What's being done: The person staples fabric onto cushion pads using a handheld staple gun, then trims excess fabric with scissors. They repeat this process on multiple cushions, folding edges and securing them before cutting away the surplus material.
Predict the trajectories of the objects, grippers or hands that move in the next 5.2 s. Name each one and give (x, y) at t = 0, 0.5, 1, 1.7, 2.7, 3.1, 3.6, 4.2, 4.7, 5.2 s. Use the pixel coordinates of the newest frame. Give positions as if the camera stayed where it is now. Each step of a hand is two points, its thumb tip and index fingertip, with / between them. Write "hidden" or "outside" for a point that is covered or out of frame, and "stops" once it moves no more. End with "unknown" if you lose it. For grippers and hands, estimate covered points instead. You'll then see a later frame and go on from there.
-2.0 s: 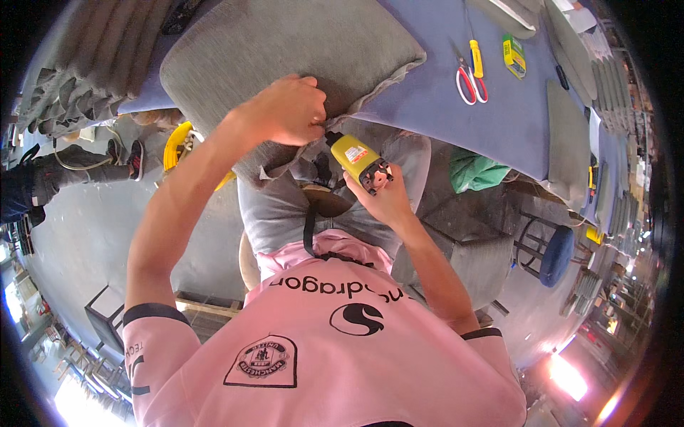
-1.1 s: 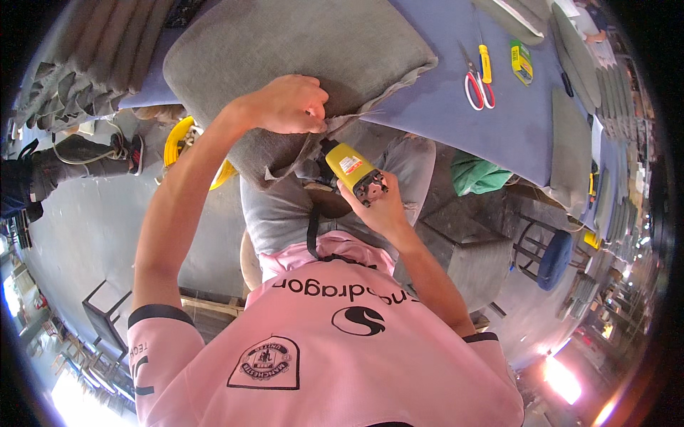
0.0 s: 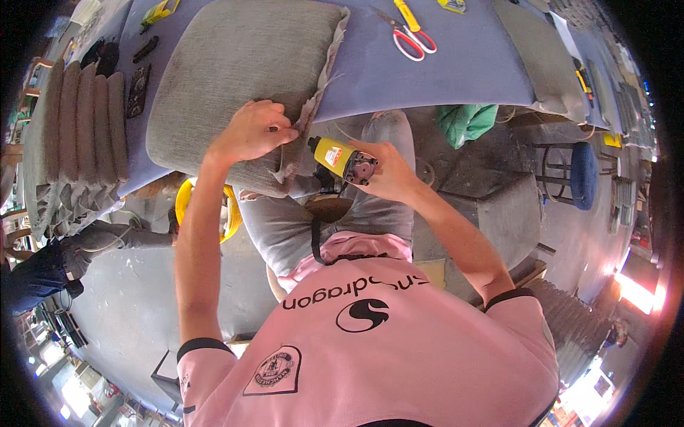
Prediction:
yellow and black staple gun: (342, 160) (335, 155) (334, 166) (338, 165) (332, 180) (332, 180) (326, 190) (322, 191) (332, 189) (327, 186)
left hand: (292, 137)/(282, 137) (303, 130)/(285, 134) (293, 140)/(275, 143) (292, 149)/(274, 151) (291, 163)/(275, 165) (282, 170)/(264, 168) (281, 169)/(264, 168) (282, 171)/(267, 169) (283, 160)/(264, 160) (283, 162)/(267, 162)
right hand: (350, 176)/(342, 149) (340, 180)/(332, 157) (343, 186)/(330, 163) (340, 186)/(334, 161) (333, 200)/(332, 173) (333, 204)/(331, 178) (325, 220)/(326, 181) (327, 221)/(317, 183) (337, 211)/(331, 183) (332, 214)/(327, 180)

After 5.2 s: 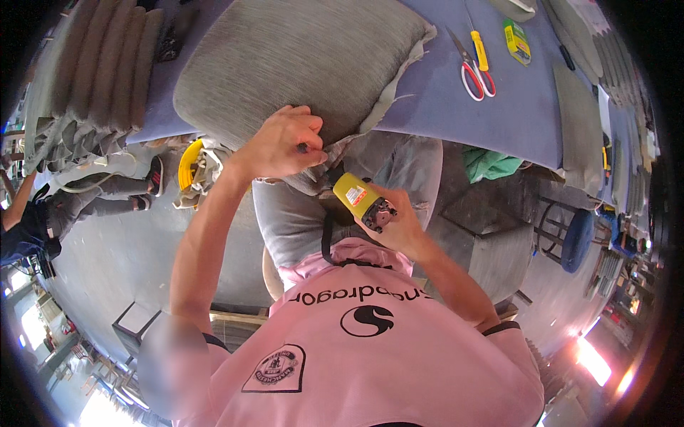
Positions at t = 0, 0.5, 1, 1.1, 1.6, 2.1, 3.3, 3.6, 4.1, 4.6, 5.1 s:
grey upholstered seat cushion: (299, 66) (289, 52) (291, 53) (291, 55) (289, 47) (305, 105) (341, 154) (334, 155) (337, 159) (339, 151) (337, 157)
yellow and black staple gun: (360, 199) (406, 158) (517, 91) (514, 90) (519, 105) stops
long yellow-handled screwdriver: (477, 38) (477, 38) (477, 38) (477, 38) (477, 38) (477, 38) (477, 38) (477, 38) (477, 38) (469, 34) (484, 16)
left hand: (322, 162)/(304, 156) (339, 167)/(339, 138) (338, 172)/(333, 129) (333, 174)/(334, 131) (316, 163)/(337, 122) (340, 349)/(330, 333) (251, 134)/(208, 121) (237, 113)/(219, 99) (231, 104)/(226, 102) (223, 106)/(221, 104) (218, 107)/(217, 109)
right hand: (355, 225)/(358, 190) (392, 174)/(400, 153) (506, 94)/(515, 84) (500, 103)/(513, 95) (495, 141)/(509, 136) (448, 116)/(455, 91) (418, 119)/(443, 95) (418, 118)/(442, 94) (415, 121)/(442, 96) (453, 52)/(466, 45) (482, 13)/(482, 10)

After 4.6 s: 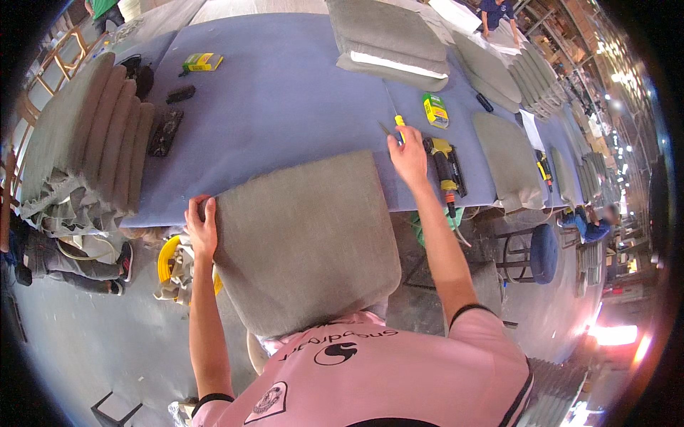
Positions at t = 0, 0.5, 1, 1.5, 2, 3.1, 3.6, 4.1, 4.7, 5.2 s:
grey upholstered seat cushion: (306, 240) (305, 245) (309, 240) (305, 239) (308, 237) hidden (48, 129) stops
long yellow-handled screwdriver: (400, 121) (410, 101) (412, 117) (382, 107) (393, 109) stops
left hand: (211, 200)/(208, 198) (207, 200)/(204, 202) (210, 197)/(208, 199) (215, 198)/(211, 197) (241, 271)/(231, 263) unknown
right hand: (388, 140)/(398, 131) (408, 99)/(408, 97) (415, 109)/(415, 105) (378, 116)/(379, 108) (375, 162)/(373, 156) (530, 1)/outside (77, 157)/(53, 127) (299, 160)/(301, 138) (364, 198)/(360, 189) (384, 64)/(378, 50)

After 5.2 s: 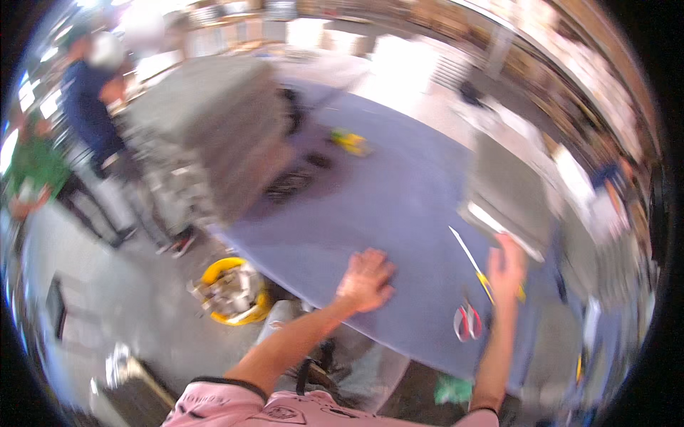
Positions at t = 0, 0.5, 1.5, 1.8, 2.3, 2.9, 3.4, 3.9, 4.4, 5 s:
long yellow-handled screwdriver: (481, 276) (481, 276) (481, 276) (481, 276) (481, 276) (481, 276) (481, 276) (493, 296) (370, 384) (372, 380)
grey upholstered seat cushion: (511, 192) (516, 202) (525, 213) (354, 321) (320, 277) (341, 292) (358, 305) (367, 312) (359, 312) (359, 312)
left hand: (391, 292)/(391, 266) (398, 299)/(400, 274) (376, 293)/(374, 264) (331, 378)/(289, 341) (208, 293)/(204, 254) (204, 292)/(213, 283) (311, 265)/(302, 239) (308, 310)/(286, 279) (176, 426)/outside outside/(181, 419)
right hand: (498, 254)/(500, 240) (486, 207)/(506, 185) (584, 255)/(601, 246) (473, 391)/(522, 338) (468, 296)/(479, 264) (484, 326)/(486, 310) (421, 304)/(437, 293) (484, 302)/(491, 298) (390, 399)/(391, 376) (397, 395)/(393, 370)

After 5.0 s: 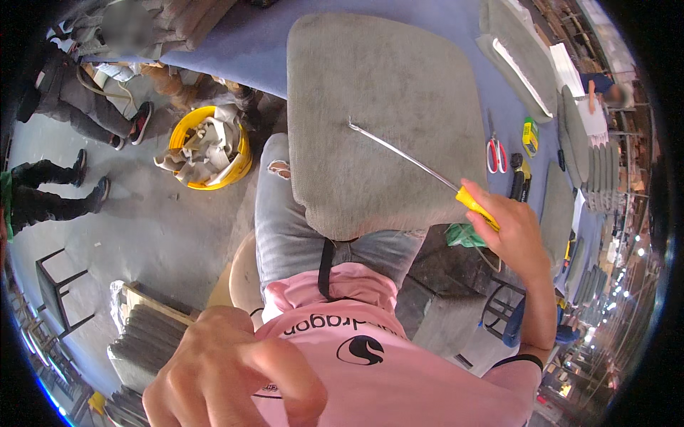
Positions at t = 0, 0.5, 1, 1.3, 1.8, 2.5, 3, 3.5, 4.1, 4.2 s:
long yellow-handled screwdriver: (462, 193) (458, 183) (410, 231) (433, 230) (428, 234) (419, 232) (398, 274) (428, 237) (480, 229) (483, 233)
left hand: outside (344, 123)/(319, 81) (355, 124)/(328, 81) (359, 121)/(330, 80) (360, 121)/(327, 81) (366, 119)/(331, 83) (313, 151)/(325, 155) (220, 130)/(195, 104) (367, 149)/(363, 110) (368, 150)/(367, 112)
right hand: (470, 218)/(467, 182) (470, 215)/(464, 178) (420, 229)/(411, 227) (422, 223)/(423, 215) (419, 223)/(418, 224) (413, 213)/(411, 228) (389, 247)/(388, 245) (420, 222)/(414, 209) (465, 240)/(475, 218) (468, 244)/(478, 222)

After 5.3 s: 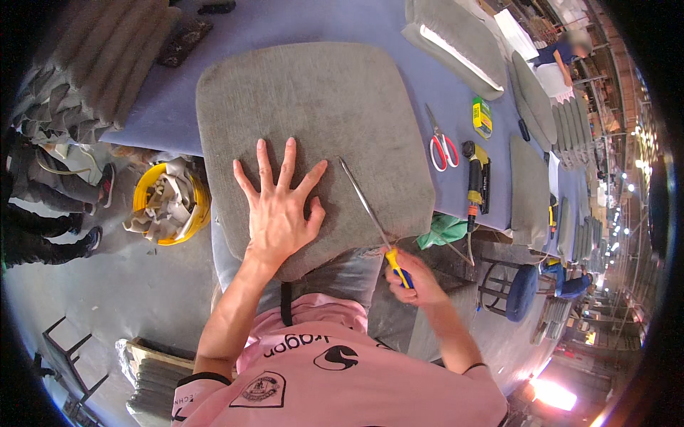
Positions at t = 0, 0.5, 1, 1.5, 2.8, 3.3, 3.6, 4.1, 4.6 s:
long yellow-handled screwdriver: (390, 252) (402, 247) (383, 240) (435, 185) (461, 217) (473, 210) (472, 210) (444, 227) (442, 219)
left hand: (310, 201)/(320, 164) (329, 161)/(327, 143) (344, 151)/(329, 131) (256, 198)/(252, 178) (359, 179)/(361, 151) (376, 169)/(384, 146) (377, 172)/(384, 148) (395, 172)/(396, 144) (395, 168)/(396, 141)
right hand: (395, 260)/(381, 249) (401, 258)/(408, 247) (390, 233)/(384, 263) (435, 190)/(423, 194) (463, 231)/(467, 209) (476, 226)/(478, 202) (473, 227)/(477, 202) (438, 234)/(444, 223) (433, 230)/(443, 223)

